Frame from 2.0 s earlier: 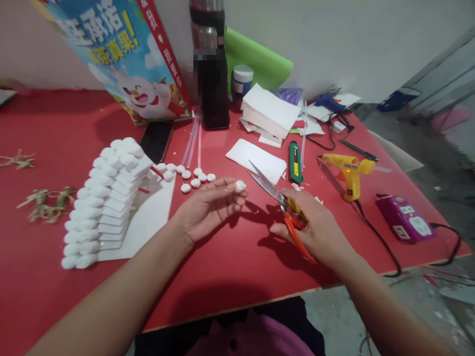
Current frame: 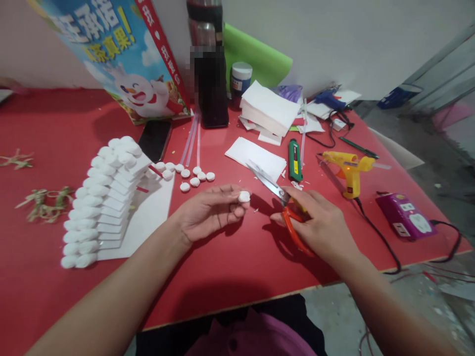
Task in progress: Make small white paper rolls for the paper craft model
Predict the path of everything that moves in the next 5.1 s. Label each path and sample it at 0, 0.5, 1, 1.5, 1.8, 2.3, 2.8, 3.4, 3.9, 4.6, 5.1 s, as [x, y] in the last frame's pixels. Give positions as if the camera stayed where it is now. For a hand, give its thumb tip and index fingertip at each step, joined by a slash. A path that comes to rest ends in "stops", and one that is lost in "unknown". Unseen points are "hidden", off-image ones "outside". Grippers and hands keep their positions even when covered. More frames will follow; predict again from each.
scissors with red and yellow handles: [286, 201] [298, 199] [301, 186] stops
small white paper roll: [244, 197] [246, 197] [246, 193] [240, 186] [241, 186] [239, 186] [239, 190] [229, 177] [236, 185] [236, 189] [240, 185]
left hand: [243, 198]/[244, 197] [244, 201]/[243, 191] [253, 200]/[250, 192] [241, 191]/[244, 185] [243, 192]/[247, 182] [240, 189]/[246, 183] [240, 193]/[240, 188] [229, 178]/[232, 175] [240, 180]/[237, 195] [240, 175]/[235, 201] [241, 186]/[239, 185]
right hand: [275, 212]/[282, 189] [307, 207]/[296, 189] [273, 179]/[264, 183] [239, 189]/[244, 201] [239, 190]/[242, 191] [240, 187]/[245, 188] [242, 188]/[240, 193] [248, 174]/[243, 168] [235, 190]/[232, 184] [232, 196]/[236, 195] [234, 189]/[241, 189]

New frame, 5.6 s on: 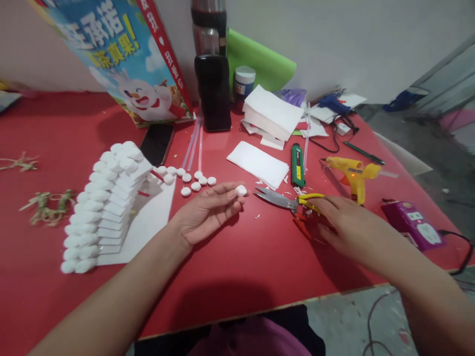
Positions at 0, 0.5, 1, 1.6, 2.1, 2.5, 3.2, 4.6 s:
scissors with red and yellow handles: [297, 206] [297, 211] [300, 205] [272, 210] [274, 212] [277, 214] [292, 204] [278, 213]
small white paper roll: [241, 190] [239, 190] [242, 194] [244, 193] [246, 194] [246, 200] [242, 192] [245, 201]
left hand: [238, 196]/[239, 187] [236, 198]/[240, 183] [245, 200]/[243, 186] [247, 205]/[238, 192] [248, 204]/[240, 193] [248, 202]/[242, 193] [241, 200]/[241, 187] [246, 199]/[245, 203]
right hand: [323, 219]/[307, 207] [310, 219]/[298, 204] [292, 224]/[292, 195] [257, 234]/[264, 200] [262, 230]/[267, 200] [269, 229]/[273, 202] [275, 222]/[281, 191] [273, 229]/[274, 203]

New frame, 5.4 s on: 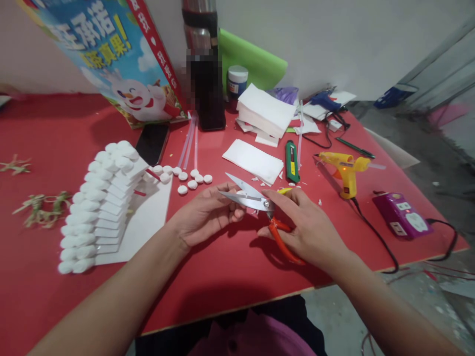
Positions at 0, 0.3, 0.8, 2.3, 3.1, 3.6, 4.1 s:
scissors with red and yellow handles: [269, 207] [269, 208] [270, 209] [277, 197] stops
small white paper roll: [241, 195] [242, 196] [239, 199] [202, 169] hidden hidden hidden
white tissue sheet: [253, 161] [253, 161] [253, 161] [253, 161] [253, 161] [254, 160] [259, 188]
left hand: [240, 197]/[240, 195] [241, 199]/[241, 195] [243, 198]/[243, 198] [202, 169]/[206, 166] [218, 175]/[219, 174] [215, 175]/[218, 171] [225, 173]/[224, 161]
right hand: [260, 225]/[264, 193] [260, 225]/[264, 195] [264, 225]/[267, 198] [260, 165]/[255, 161] [282, 156]/[273, 157] [267, 173]/[267, 179] [282, 167]/[285, 172]

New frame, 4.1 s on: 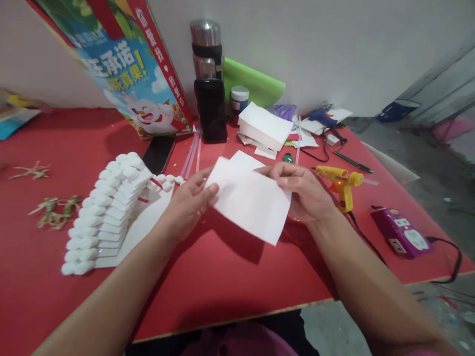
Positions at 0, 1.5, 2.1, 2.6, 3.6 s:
white tissue sheet: [249, 201] [253, 214] [243, 217] [245, 221] [239, 213]
left hand: [222, 184]/[223, 173] [222, 196]/[227, 197] [233, 200]/[228, 191] [234, 200]/[228, 201] [213, 191]/[221, 191]
right hand: [274, 181]/[277, 186] [250, 194]/[248, 194] [235, 208]/[242, 199] [235, 209]/[245, 204] [255, 195]/[254, 196]

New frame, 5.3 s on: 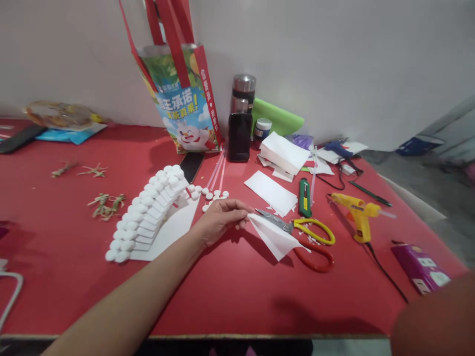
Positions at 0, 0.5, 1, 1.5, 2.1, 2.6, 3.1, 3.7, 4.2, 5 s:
white tissue sheet: [275, 236] [276, 232] [274, 249] [275, 240] [282, 244] [277, 246] [272, 232] [274, 238] [274, 244] [270, 234]
left hand: [251, 214]/[249, 214] [251, 212]/[250, 209] [252, 222]/[251, 220] [251, 215]/[250, 212] [251, 217]/[249, 222] [248, 218]/[256, 217] [256, 216]/[249, 217] [254, 214]/[250, 216] [250, 217]/[249, 223] [254, 213]/[246, 225]

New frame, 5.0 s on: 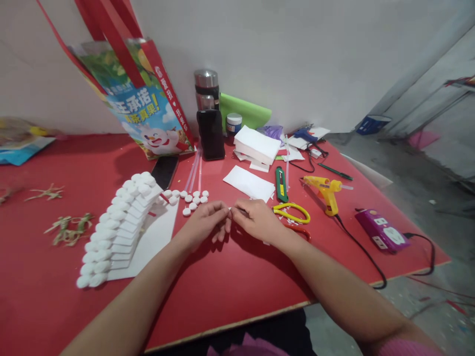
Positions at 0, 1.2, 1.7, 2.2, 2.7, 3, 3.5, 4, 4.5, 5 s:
white tissue sheet: [251, 225] [246, 220] [245, 206] [245, 207] [242, 211] [243, 211] [246, 207] stops
left hand: [233, 208]/[228, 221] [221, 198]/[226, 198] [232, 181]/[229, 182] [229, 186]/[226, 185] [230, 186]/[225, 186] [229, 186]/[225, 185] [230, 188]/[226, 186] [232, 190]/[227, 189] [229, 187]/[227, 187] [224, 185]/[228, 188]
right hand: [232, 211]/[239, 218] [223, 191]/[225, 195] [224, 181]/[227, 185] [221, 186]/[227, 187] [226, 182]/[223, 187] [223, 187]/[226, 188] [221, 185]/[228, 185] [224, 192]/[229, 191] [225, 189]/[231, 189] [226, 185]/[231, 189]

